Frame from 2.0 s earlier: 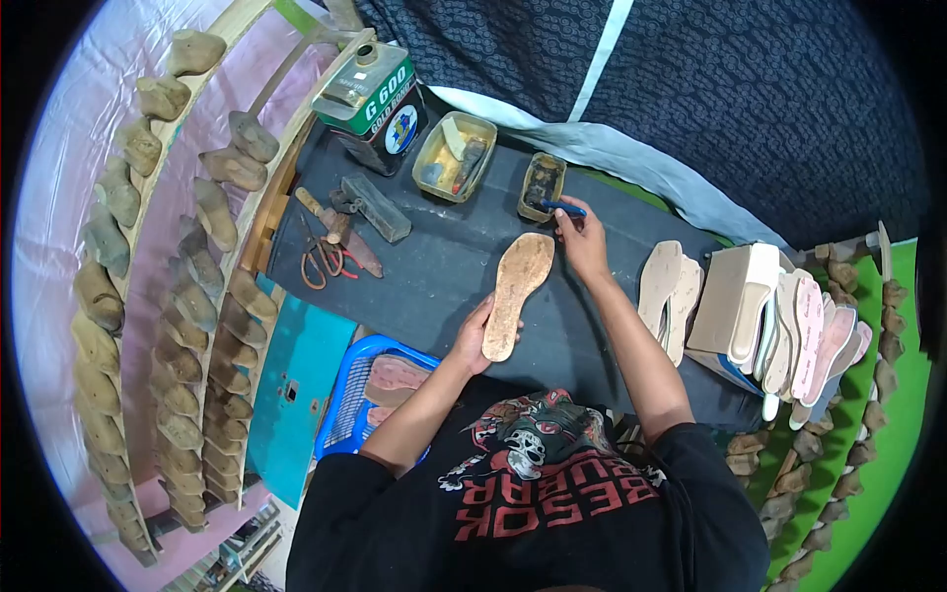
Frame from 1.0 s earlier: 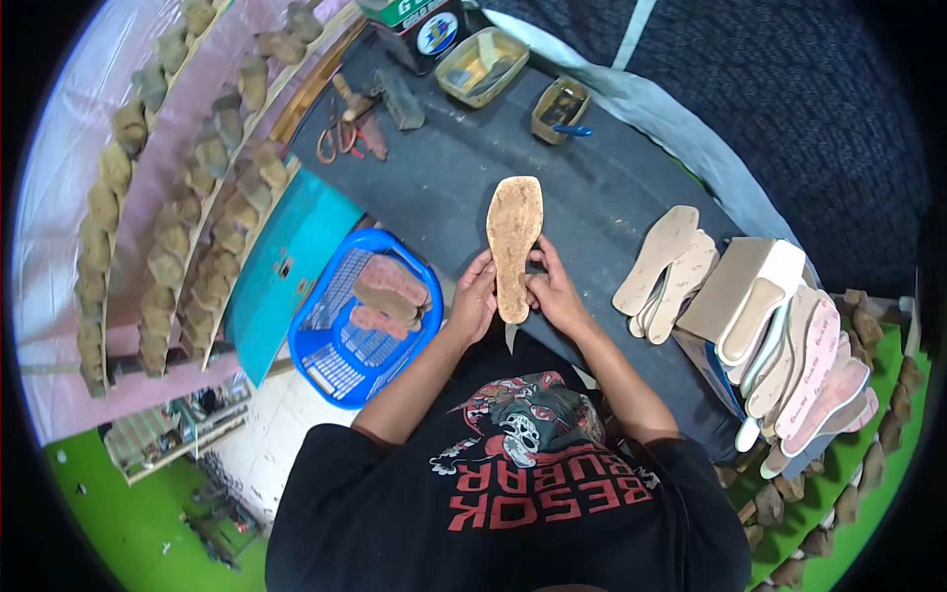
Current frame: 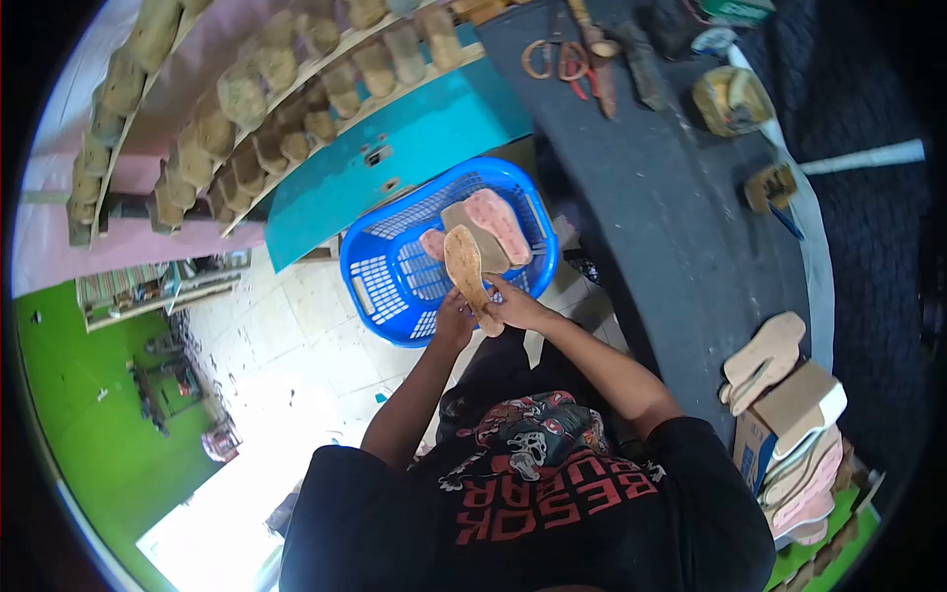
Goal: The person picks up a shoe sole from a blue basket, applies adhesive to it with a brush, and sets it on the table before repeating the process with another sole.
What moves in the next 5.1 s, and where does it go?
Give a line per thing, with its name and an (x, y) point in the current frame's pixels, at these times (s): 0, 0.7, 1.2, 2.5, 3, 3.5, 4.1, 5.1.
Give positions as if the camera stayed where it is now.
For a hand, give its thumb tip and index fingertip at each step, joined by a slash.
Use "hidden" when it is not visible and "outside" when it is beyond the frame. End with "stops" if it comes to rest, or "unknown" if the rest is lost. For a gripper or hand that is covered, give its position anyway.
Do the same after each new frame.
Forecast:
tan shoe sole: (469, 277) (438, 261) (443, 257) hidden hidden hidden hidden hidden
tan shoe sole: (762, 345) (762, 345) (762, 345) (762, 345) (764, 341) (757, 332) (757, 322) (718, 310)
left hand: (465, 294)/(469, 280) (425, 266)/(436, 259) (428, 271)/(434, 273) (710, 369)/(715, 350) (741, 366)/(740, 345) (760, 343)/(751, 326) (763, 333)/(751, 325) (733, 315)/(731, 340)
right hand: (484, 307)/(482, 274) (440, 278)/(439, 255) (466, 289)/(460, 274) (721, 405)/(743, 397) (721, 399)/(752, 391) (730, 363)/(751, 364) (732, 353)/(770, 343) (753, 335)/(751, 328)

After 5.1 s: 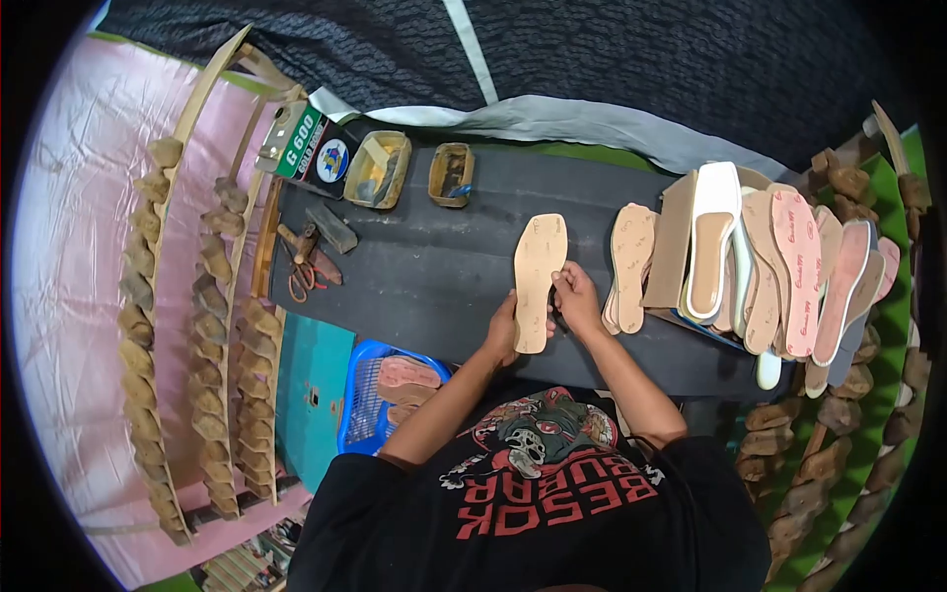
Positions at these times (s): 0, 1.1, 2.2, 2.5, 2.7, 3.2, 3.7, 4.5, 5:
tan shoe sole: (536, 281) (470, 274) (483, 269) (494, 263) (501, 263) (512, 270) (521, 267) (521, 269) (525, 275)
blue-handled glue brush: (460, 191) (465, 183) (506, 180) (513, 196) (526, 192) (543, 203) (556, 205) (538, 229) (537, 231)
left hand: (512, 289)/(545, 298) (438, 280)/(469, 285) (448, 278)/(483, 283) (457, 270)/(499, 283) (461, 270)/(503, 285) (472, 276)/(513, 292) (480, 272)/(522, 290) (483, 274)/(523, 292) (487, 280)/(525, 293)
right hand: (555, 273)/(552, 268) (464, 190)/(468, 179) (510, 171)/(512, 177) (513, 194)/(520, 192) (528, 192)/(535, 188) (541, 206)/(550, 201) (554, 208)/(564, 204) (539, 228)/(547, 223) (538, 230)/(543, 226)

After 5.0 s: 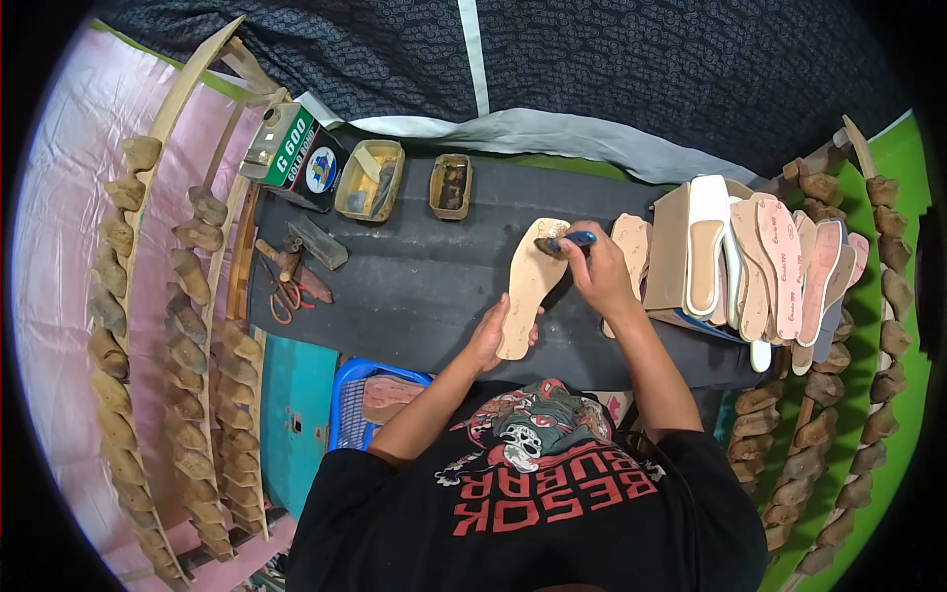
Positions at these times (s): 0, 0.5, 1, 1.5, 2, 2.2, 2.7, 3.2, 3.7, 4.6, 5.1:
tan shoe sole: (530, 286) (526, 288) (527, 287) (528, 288) (530, 290) (535, 289) (530, 286) (524, 276) (516, 272) (510, 272) (498, 277)
blue-handled glue brush: (567, 241) (547, 251) (549, 240) (545, 242) (548, 237) (569, 216) (558, 233) (553, 237) (535, 243) (508, 275) (490, 241)
left hand: (503, 292)/(538, 303) (501, 296)/(541, 307) (501, 295)/(536, 296) (502, 296)/(534, 299) (505, 298)/(536, 300) (507, 299)/(537, 301) (504, 292)/(532, 289) (497, 284)/(526, 278) (489, 288)/(517, 274) (484, 288)/(511, 271) (475, 295)/(497, 273)
right hand: (567, 241)/(571, 236) (544, 258)/(551, 242) (549, 239)/(557, 229) (545, 244)/(552, 235) (547, 238)/(555, 227) (568, 217)/(574, 210) (554, 239)/(562, 226) (550, 245)/(558, 230) (530, 255)/(537, 235) (505, 286)/(510, 268) (491, 248)/(492, 231)

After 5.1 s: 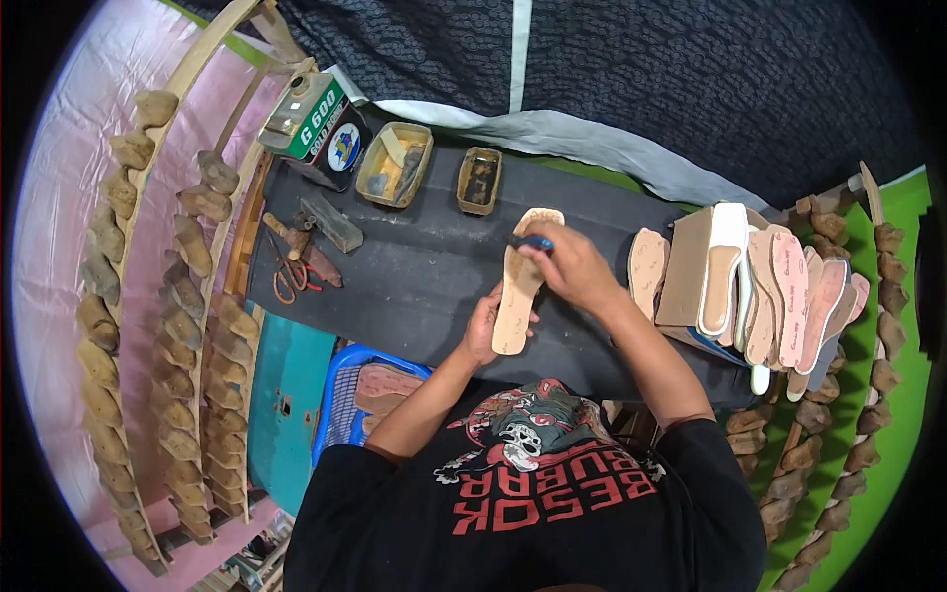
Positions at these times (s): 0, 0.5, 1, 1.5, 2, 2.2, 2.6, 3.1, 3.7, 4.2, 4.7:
tan shoe sole: (522, 278) (484, 283) (469, 282) (474, 276) (486, 277) (490, 274) (489, 261) (508, 238) (509, 243) (527, 254) (529, 261)
blue-handled glue brush: (530, 243) (489, 169) (474, 174) (485, 161) (493, 160) (492, 157) (514, 194) (522, 270) (528, 265) (545, 267) (564, 236)
left hand: (498, 294)/(521, 274) (460, 299)/(483, 279) (446, 295)/(471, 281) (450, 286)/(476, 274) (464, 288)/(489, 274) (465, 286)/(491, 272) (465, 273)/(491, 259) (482, 252)/(507, 237) (481, 257)/(510, 244) (497, 265)/(525, 254) (500, 271)/(530, 263)
right hand: (530, 250)/(533, 233) (487, 175)/(494, 163) (472, 171)/(482, 167) (481, 160)/(492, 158) (491, 161)/(503, 161) (490, 159)/(503, 161) (513, 196)/(521, 186) (525, 283)/(529, 266) (532, 274)/(534, 257) (546, 277)/(549, 260) (563, 247)/(569, 231)

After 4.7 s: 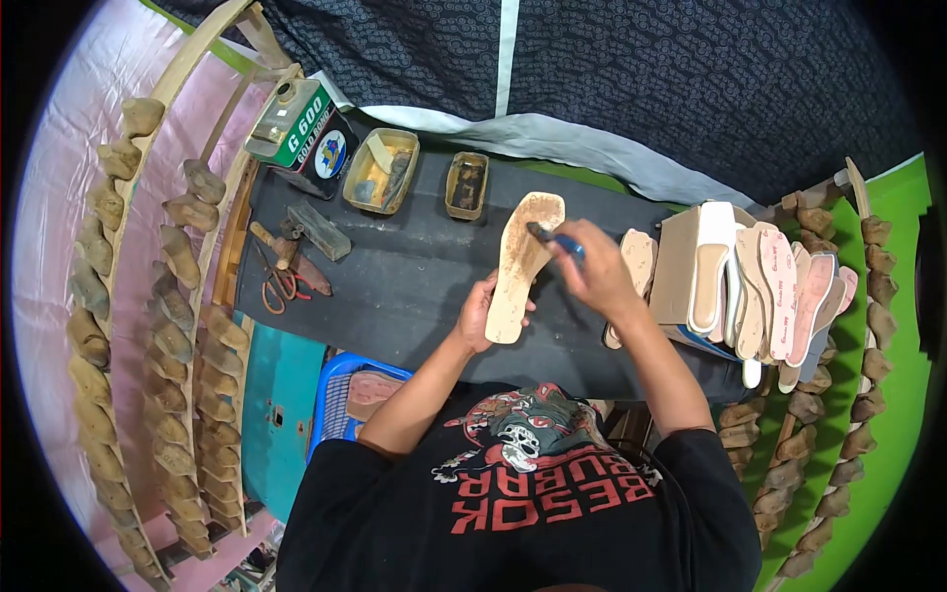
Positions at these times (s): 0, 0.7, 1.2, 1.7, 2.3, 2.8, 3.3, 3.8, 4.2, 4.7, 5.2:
tan shoe sole: (519, 265) (526, 265) (525, 260) (531, 259) (527, 260) (531, 262) (533, 259) (534, 257) (540, 260) (540, 261) (532, 266)
blue-handled glue brush: (555, 240) (545, 270) (575, 258) (592, 258) (558, 293) (583, 265) (593, 258) (574, 279) (595, 265) (589, 278) (549, 264)
left hand: (491, 276)/(520, 267) (497, 276)/(526, 269) (496, 272)/(525, 262) (501, 270)/(530, 264) (498, 270)/(527, 263) (502, 272)/(530, 267) (504, 271)/(533, 264) (503, 268)/(532, 261) (511, 270)/(540, 262) (510, 271)/(538, 262) (507, 278)/(531, 262)
right hand: (554, 251)/(560, 236) (543, 282)/(551, 264) (572, 264)/(581, 250) (587, 262)/(597, 249) (555, 301)/(563, 287) (584, 266)/(593, 255) (591, 257)/(601, 247) (573, 278)/(582, 268) (592, 265)/(603, 254) (582, 283)/(593, 271) (544, 271)/(552, 255)

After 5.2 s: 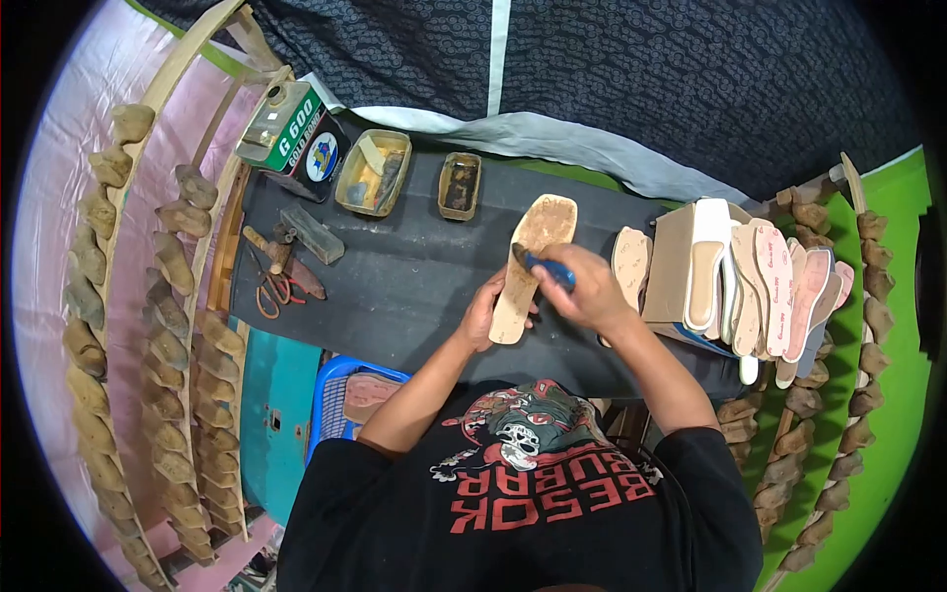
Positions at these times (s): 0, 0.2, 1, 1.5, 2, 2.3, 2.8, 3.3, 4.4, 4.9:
tan shoe sole: (527, 266) (513, 264) (467, 282) (467, 274) (472, 276) (479, 251) (514, 242) (518, 246) (511, 238) (510, 234)
blue-handled glue brush: (543, 265) (529, 255) (474, 180) (479, 179) (501, 173) (506, 225) (535, 250) (514, 307) (500, 305) (508, 306)
left hand: (501, 279)/(526, 263) (486, 276)/(511, 260) (444, 292)/(468, 281) (443, 285)/(468, 271) (448, 287)/(471, 268) (457, 263)/(476, 246) (488, 254)/(509, 234) (480, 256)/(508, 242) (457, 243)/(508, 235) (449, 241)/(506, 232)
right hand: (538, 273)/(546, 256) (527, 263)/(534, 245) (470, 178)/(479, 180) (477, 177)/(486, 182) (500, 167)/(500, 172) (508, 220)/(511, 219) (534, 258)/(540, 246) (516, 318)/(519, 301) (496, 312)/(501, 299) (503, 313)/(510, 298)

